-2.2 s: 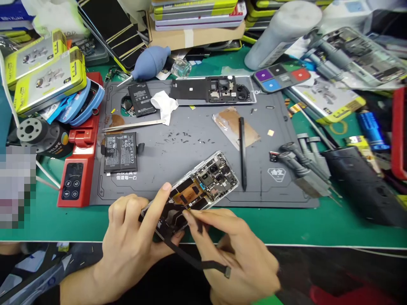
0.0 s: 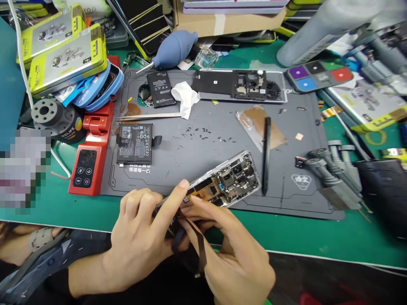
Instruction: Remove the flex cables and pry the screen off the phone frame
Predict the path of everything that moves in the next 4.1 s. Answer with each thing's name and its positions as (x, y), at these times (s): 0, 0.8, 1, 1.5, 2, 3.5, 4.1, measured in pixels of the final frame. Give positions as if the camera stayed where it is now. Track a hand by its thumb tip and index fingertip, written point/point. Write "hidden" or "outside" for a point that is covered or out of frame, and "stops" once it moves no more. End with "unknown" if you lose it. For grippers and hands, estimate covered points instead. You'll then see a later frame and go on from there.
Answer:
opened phone frame with flex cables: (209, 191) (208, 191) (210, 190) (207, 192) (200, 200) (205, 202) (205, 202)
left hand: (182, 216)/(181, 183) (189, 223)/(183, 182) (192, 225)/(174, 181) (186, 219)/(167, 185) (181, 241)/(187, 208) (204, 253)/(193, 209) (204, 252)/(193, 209)
right hand: (190, 219)/(193, 202) (191, 217)/(193, 209) (195, 220)/(201, 209) (239, 228)/(246, 225) (239, 208)/(243, 203) (224, 197)/(225, 189) (223, 197)/(221, 194)

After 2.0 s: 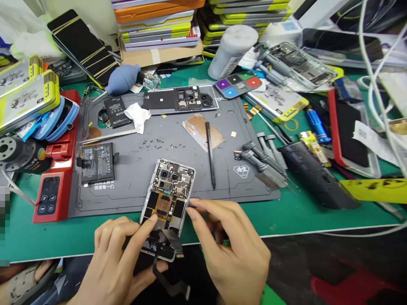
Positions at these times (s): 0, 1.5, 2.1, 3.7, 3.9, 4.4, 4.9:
left hand: (152, 252)/(151, 218) (169, 259)/(157, 218) (168, 258)/(158, 217) (167, 251)/(157, 218) (172, 258)/(158, 217) (172, 256)/(158, 217) (171, 255)/(158, 217)
right hand: (192, 209)/(191, 205) (180, 202)/(178, 194) (179, 202)/(176, 200) (198, 262)/(197, 264) (189, 243)/(186, 216) (185, 223)/(177, 190) unknown

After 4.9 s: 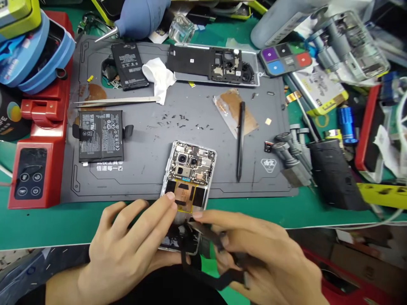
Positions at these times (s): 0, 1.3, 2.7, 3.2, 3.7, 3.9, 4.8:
opened phone frame with flex cables: (185, 195) (185, 193) (187, 192) (182, 185) (182, 192) (180, 194) (176, 187)
left hand: (184, 246)/(171, 206) (187, 246)/(172, 209) (189, 249)/(172, 207) (193, 245)/(164, 209) (178, 210)/(167, 206) (148, 211)/(165, 203) (168, 237)/(166, 199)

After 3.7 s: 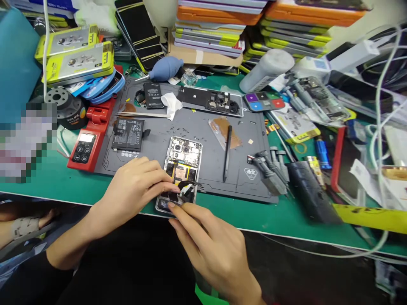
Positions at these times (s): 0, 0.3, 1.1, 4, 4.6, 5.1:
left hand: (176, 185)/(168, 186) (154, 186)/(167, 184) (166, 211)/(168, 182) (166, 214)/(172, 181) (162, 208)/(171, 182) (144, 212)/(162, 206)
right hand: (178, 217)/(172, 206) (168, 209)/(164, 202) (167, 202)/(166, 200) (200, 226)/(188, 221) (191, 221)/(185, 214) (187, 215)/(189, 213)

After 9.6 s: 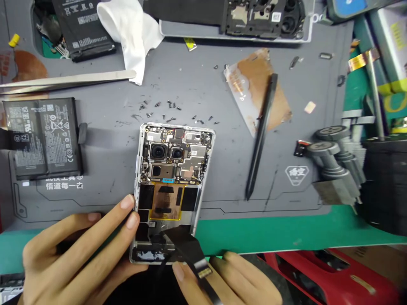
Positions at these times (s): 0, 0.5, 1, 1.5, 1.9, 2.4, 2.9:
opened phone frame with flex cables: (169, 193) (167, 196) (167, 193) (173, 187) (174, 186) (175, 187) (179, 186)
left hand: (155, 283)/(147, 232) (132, 251)/(136, 225) (139, 254)/(140, 222) (136, 238)/(141, 225) (136, 237)/(141, 226) (140, 239)/(142, 225) (141, 241)/(144, 225)

